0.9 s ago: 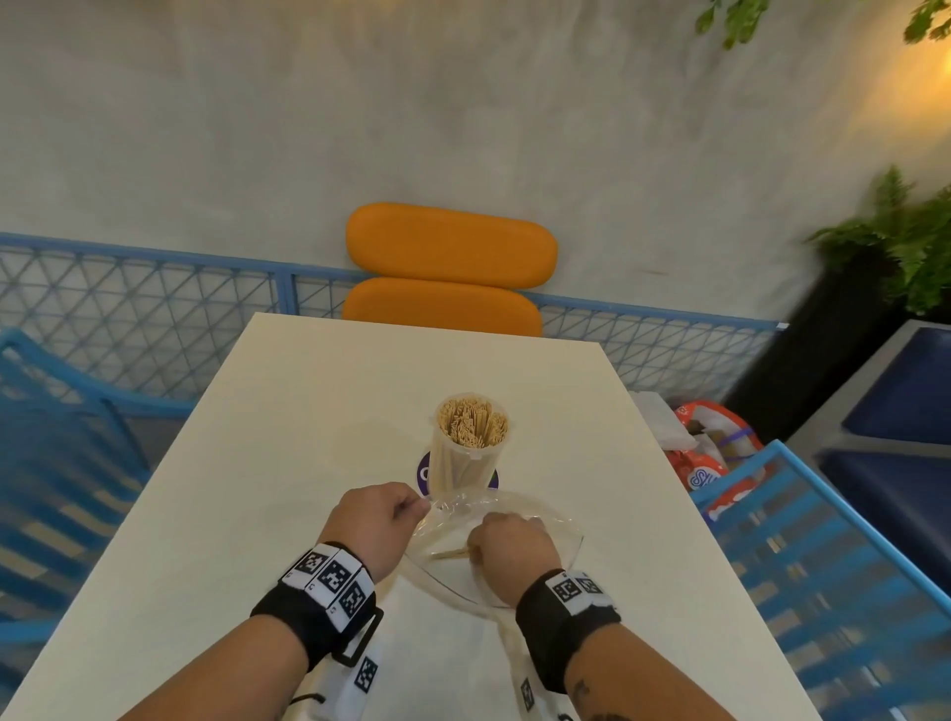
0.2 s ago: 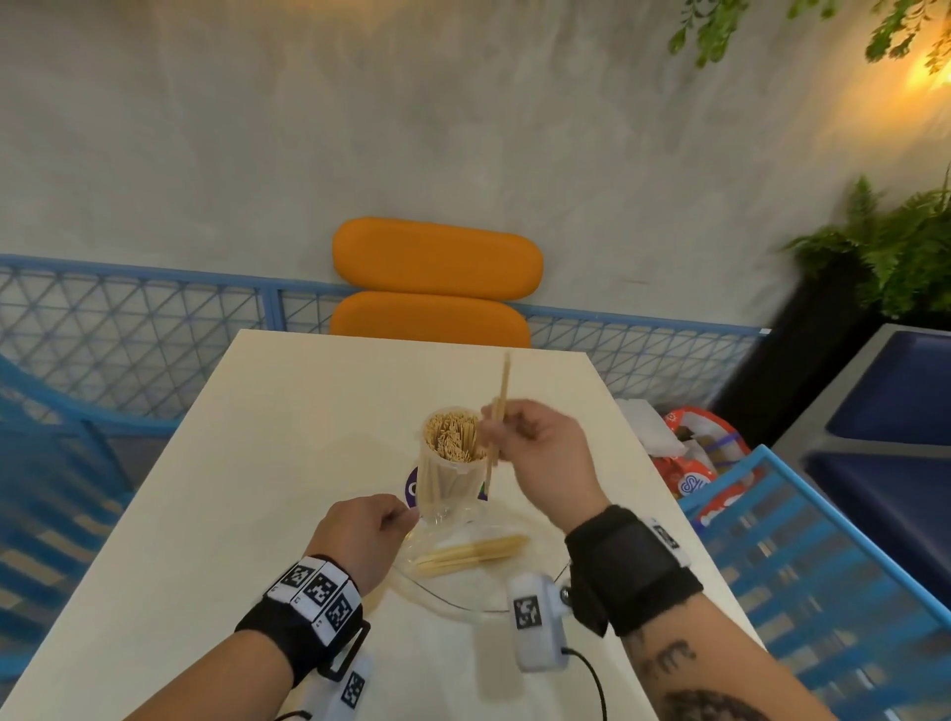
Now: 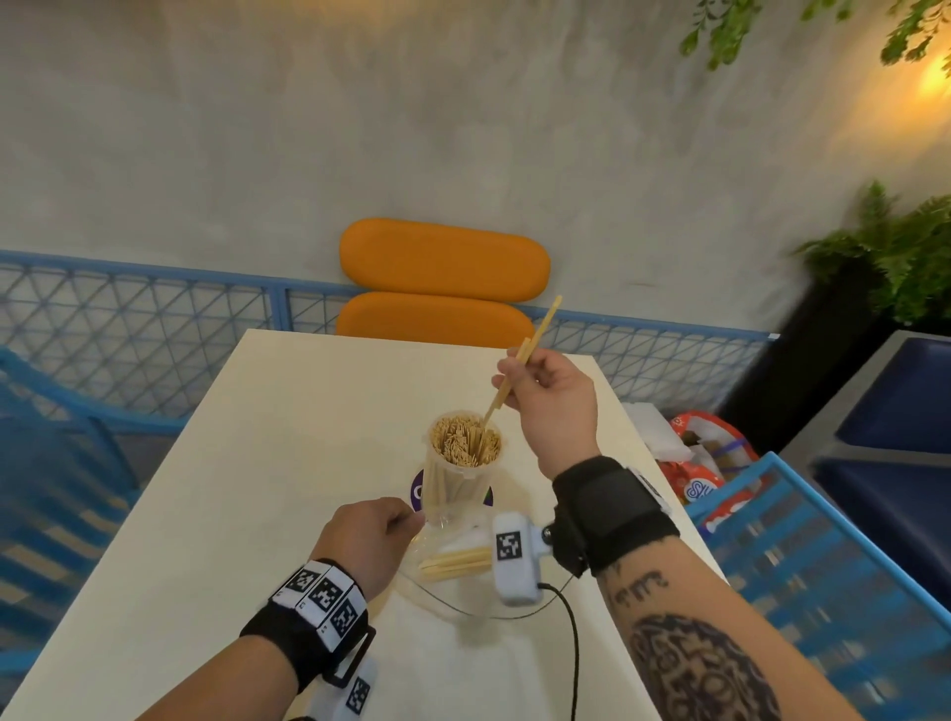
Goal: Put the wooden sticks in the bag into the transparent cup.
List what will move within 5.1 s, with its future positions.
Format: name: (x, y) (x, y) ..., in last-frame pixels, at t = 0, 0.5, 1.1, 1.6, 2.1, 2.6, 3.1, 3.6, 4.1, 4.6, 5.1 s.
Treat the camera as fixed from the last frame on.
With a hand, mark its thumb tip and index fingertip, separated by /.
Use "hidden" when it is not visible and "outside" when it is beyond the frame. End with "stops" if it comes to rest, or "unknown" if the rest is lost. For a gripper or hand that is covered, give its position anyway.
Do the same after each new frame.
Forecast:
clear plastic bag: (473, 569) (459, 564) (453, 565) (460, 563) (460, 569) (468, 574) (489, 559) (489, 582) (481, 606) (485, 591) (471, 573)
few thin wooden sticks: (522, 363) (483, 410) (490, 407) (495, 419) hidden hidden hidden hidden hidden hidden hidden
thick bundle of wooden sticks: (459, 562) (459, 562) (459, 562) (459, 562) (459, 562) (459, 562) (459, 572) (459, 580) (459, 588) (464, 597) (543, 387)
left hand: (417, 510)/(410, 537) (417, 510)/(410, 538) (417, 510)/(410, 537) (418, 510)/(409, 536) (420, 508)/(414, 533) (421, 510)/(415, 532) (420, 509)/(416, 531) (421, 517)/(413, 540) (414, 547)/(413, 565) (414, 538)/(410, 556) (414, 521)/(411, 541)
right hand: (509, 364)/(507, 361) (473, 421)/(476, 435) (474, 429)/(479, 428) (483, 405)/(511, 367) (457, 456)/(468, 427) (498, 540)/(466, 549) (489, 563)/(478, 559) (482, 587)/(478, 587) (487, 599)/(478, 594) (474, 590)/(462, 583) (539, 380)/(527, 368)

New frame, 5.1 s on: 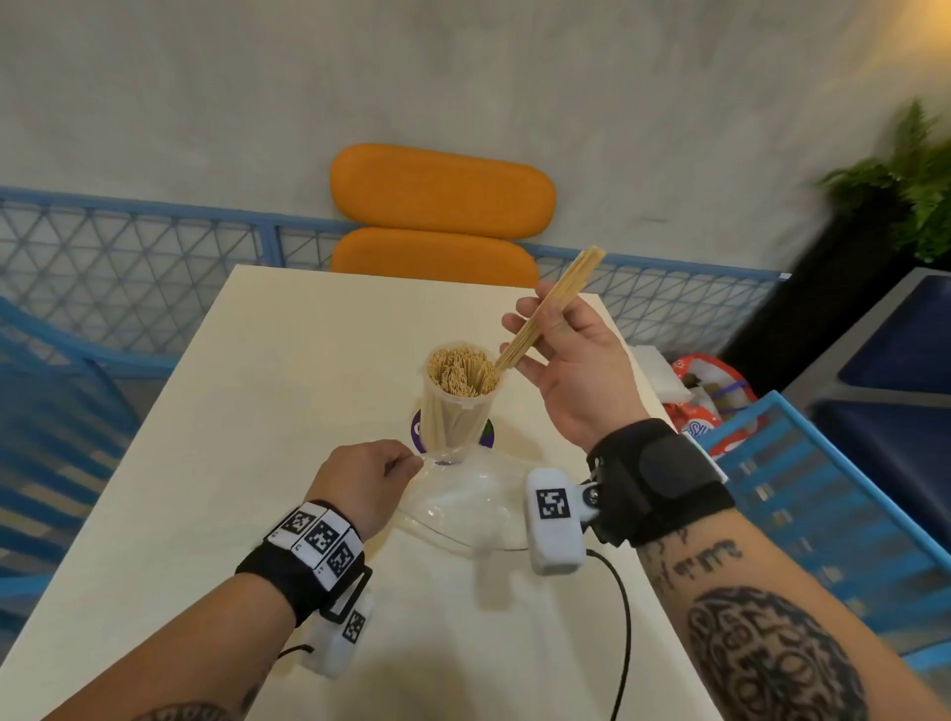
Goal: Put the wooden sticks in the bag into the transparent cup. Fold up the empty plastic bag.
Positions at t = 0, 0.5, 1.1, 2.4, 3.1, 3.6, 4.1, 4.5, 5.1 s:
clear plastic bag: (473, 502) (450, 501) (457, 494) (463, 499) (477, 516) (503, 499) (486, 515) (547, 579) (630, 516)
thick bundle of wooden sticks: (550, 309) (489, 331) (495, 348) hidden hidden hidden hidden hidden hidden
left hand: (415, 453)/(412, 473) (409, 452)/(406, 474) (413, 449)/(409, 472) (408, 449)/(403, 473) (427, 420)/(443, 436) (484, 472)/(478, 486) (451, 471)/(457, 472) (489, 532)/(508, 524) (595, 489)/(570, 448)
right hand: (544, 305)/(532, 293) (483, 320)/(475, 320) (489, 330)/(497, 300) (453, 395)/(473, 353) (541, 504)/(534, 510) (532, 487)/(536, 495) (532, 516)/(527, 524) (593, 556)/(597, 546) (664, 487)/(673, 461)

